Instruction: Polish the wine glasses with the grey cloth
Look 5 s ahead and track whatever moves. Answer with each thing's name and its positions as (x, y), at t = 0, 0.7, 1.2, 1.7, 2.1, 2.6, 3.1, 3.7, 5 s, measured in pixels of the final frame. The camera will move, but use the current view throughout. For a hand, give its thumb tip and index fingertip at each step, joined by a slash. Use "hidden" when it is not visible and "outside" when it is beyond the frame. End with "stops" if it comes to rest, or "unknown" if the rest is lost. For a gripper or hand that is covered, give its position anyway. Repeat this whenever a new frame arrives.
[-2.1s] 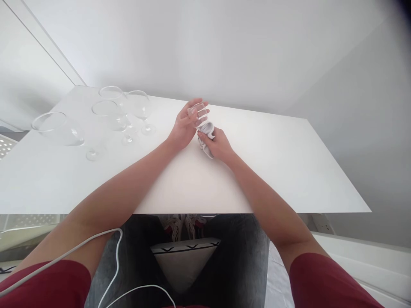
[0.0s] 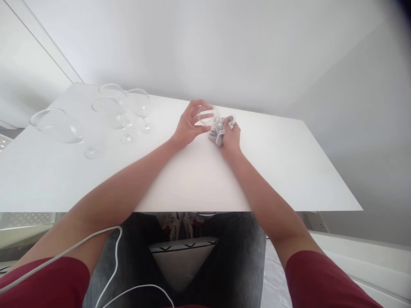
grey cloth: (219, 131) (217, 132) (218, 135) (218, 136) (216, 136) (204, 144) (203, 144) (202, 143) (211, 135)
small wine glass: (209, 117) (209, 116) (209, 116) (207, 113) (197, 107) (200, 110) (204, 112) (212, 110) (241, 111)
left hand: (212, 130)/(208, 106) (208, 124)/(207, 99) (212, 127)/(210, 102) (207, 123)/(207, 99) (199, 110)/(195, 92) (202, 112)/(197, 94) (204, 115)/(203, 102) (204, 116)/(202, 101) (166, 101)/(164, 106)
right hand: (227, 111)/(220, 120) (221, 112)/(217, 121) (218, 116)/(218, 123) (212, 121)/(216, 129) (212, 124)/(213, 133) (202, 146)/(191, 138) (199, 148)/(190, 141) (200, 145)/(191, 139) (211, 133)/(210, 130)

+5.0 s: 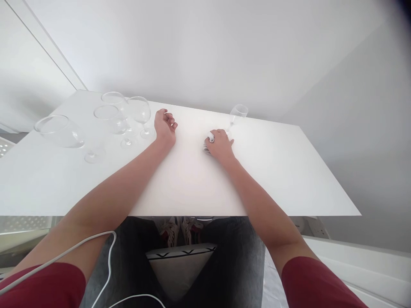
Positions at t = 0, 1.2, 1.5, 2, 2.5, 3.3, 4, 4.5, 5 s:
grey cloth: (209, 140) (210, 139) (212, 137) (211, 136) (212, 156) (205, 149) (218, 130) (211, 127) (210, 129)
small wine glass: (236, 117) (233, 115) (245, 118) (252, 122) stops
small wine glass: (140, 114) (151, 106) (169, 112) (187, 124) (204, 129) (196, 109) (204, 125) (199, 121) (201, 119)
left hand: (165, 107)/(163, 112) (179, 108)/(170, 105) (188, 112)/(179, 110) (201, 127)/(194, 127) (215, 143)/(219, 137) (198, 113)/(191, 103) (206, 132)/(206, 119) (199, 125)/(204, 117) (205, 126)/(206, 117)
right hand: (208, 138)/(208, 135) (209, 138)/(208, 135) (212, 137)/(212, 134) (208, 137)/(207, 118) (199, 133)/(198, 127) (201, 136)/(206, 132) (217, 124)/(220, 122) (204, 132)/(212, 117) (206, 129)/(204, 132)

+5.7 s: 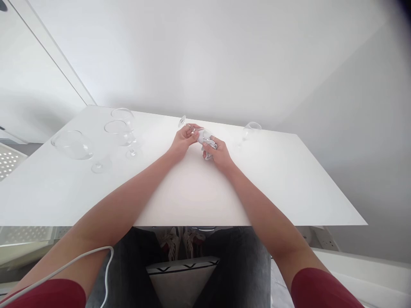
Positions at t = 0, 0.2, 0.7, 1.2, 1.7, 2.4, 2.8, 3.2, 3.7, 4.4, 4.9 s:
grey cloth: (207, 143) (210, 140) (212, 139) (207, 143) (222, 145) (210, 147) (210, 153) (217, 146) (218, 132) (221, 138) (207, 139)
small wine glass: (200, 133) (202, 132) (204, 132) (201, 136) (211, 140) (207, 145) (204, 146) (211, 149) (210, 132) (216, 142) (209, 128)
left hand: (200, 132)/(199, 129) (201, 132)/(202, 127) (201, 132)/(205, 128) (199, 130)/(201, 131) (194, 126)/(202, 136) (206, 148)/(198, 152) (206, 150)/(193, 154) (205, 156)/(199, 160) (211, 137)/(201, 147) (212, 149)/(204, 154) (211, 140)/(207, 149)
right hand: (203, 142)/(204, 143) (204, 141)/(205, 140) (205, 142)/(207, 141) (203, 145)/(205, 144) (219, 139)/(220, 143) (203, 144)/(198, 139) (202, 145)/(197, 144) (218, 135)/(212, 143) (221, 135)/(218, 120) (224, 134)/(211, 129) (214, 134)/(205, 136)

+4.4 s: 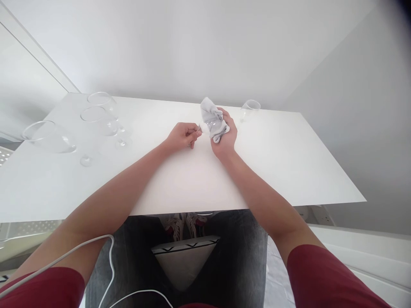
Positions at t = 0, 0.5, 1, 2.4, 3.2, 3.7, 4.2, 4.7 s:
grey cloth: (215, 121) (199, 122) (197, 129) (193, 133) (191, 146) (190, 138) (198, 130) (207, 129)
small wine glass: (209, 126) (201, 110) (198, 112) (190, 115) (191, 118) (190, 115) (175, 108) (193, 117)
left hand: (205, 134)/(197, 139) (203, 123)/(200, 134) (199, 122)/(197, 115) (183, 104)/(196, 109) (181, 102)/(195, 109) (182, 105)/(196, 109) (161, 97)/(176, 96) (194, 121)/(192, 105)
right hand: (217, 116)/(203, 111) (206, 116)/(197, 119) (199, 123)/(198, 127) (197, 122)/(198, 129) (191, 130)/(188, 141) (192, 126)/(189, 135) (202, 114)/(199, 123) (205, 120)/(208, 123)

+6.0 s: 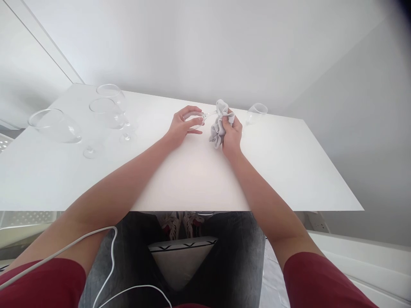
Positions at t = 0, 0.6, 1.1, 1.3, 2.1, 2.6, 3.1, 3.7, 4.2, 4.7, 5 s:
grey cloth: (220, 122) (219, 123) (218, 126) (217, 127) (217, 126) (216, 128) (211, 136) (205, 145) (208, 146) (217, 142) (219, 140)
small wine glass: (198, 117) (197, 118) (195, 118) (194, 116) (196, 118) (192, 116) (188, 108) (195, 113) (209, 110) (238, 109) (243, 110)
left hand: (203, 120)/(200, 113) (201, 118)/(198, 113) (200, 116)/(197, 113) (200, 116)/(197, 113) (201, 118)/(197, 113) (199, 115)/(195, 111) (197, 110)/(182, 100) (205, 120)/(199, 103) (200, 112)/(194, 101) (196, 108)/(194, 111) (196, 107)/(195, 117)
right hand: (223, 111)/(222, 106) (221, 112)/(220, 106) (221, 111)/(217, 112) (221, 111)/(217, 112) (222, 111)/(216, 112) (221, 111)/(216, 120) unknown

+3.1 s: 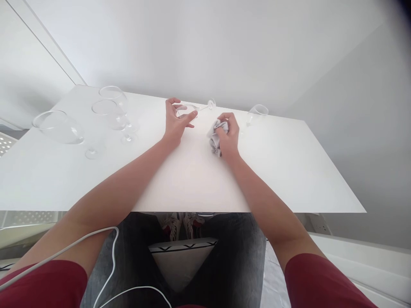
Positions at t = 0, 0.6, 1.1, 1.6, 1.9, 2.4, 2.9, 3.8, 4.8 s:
grey cloth: (212, 137) (206, 146) (208, 147) (218, 143) (220, 141) (212, 142) (202, 149) stops
small wine glass: (189, 110) (196, 115) (210, 111) (239, 110) (244, 111) stops
large wine glass: (114, 98) (114, 98) (114, 98) (114, 98) (114, 98) (114, 98) (114, 98) (114, 98) (92, 98)
left hand: (198, 112)/(183, 102) (205, 122)/(200, 105) (201, 113)/(195, 102) (197, 110)/(195, 112) (197, 109)/(196, 118) (190, 103)/(189, 118) (151, 93)/(156, 105) (132, 107)/(132, 110) (112, 107)/(123, 112)

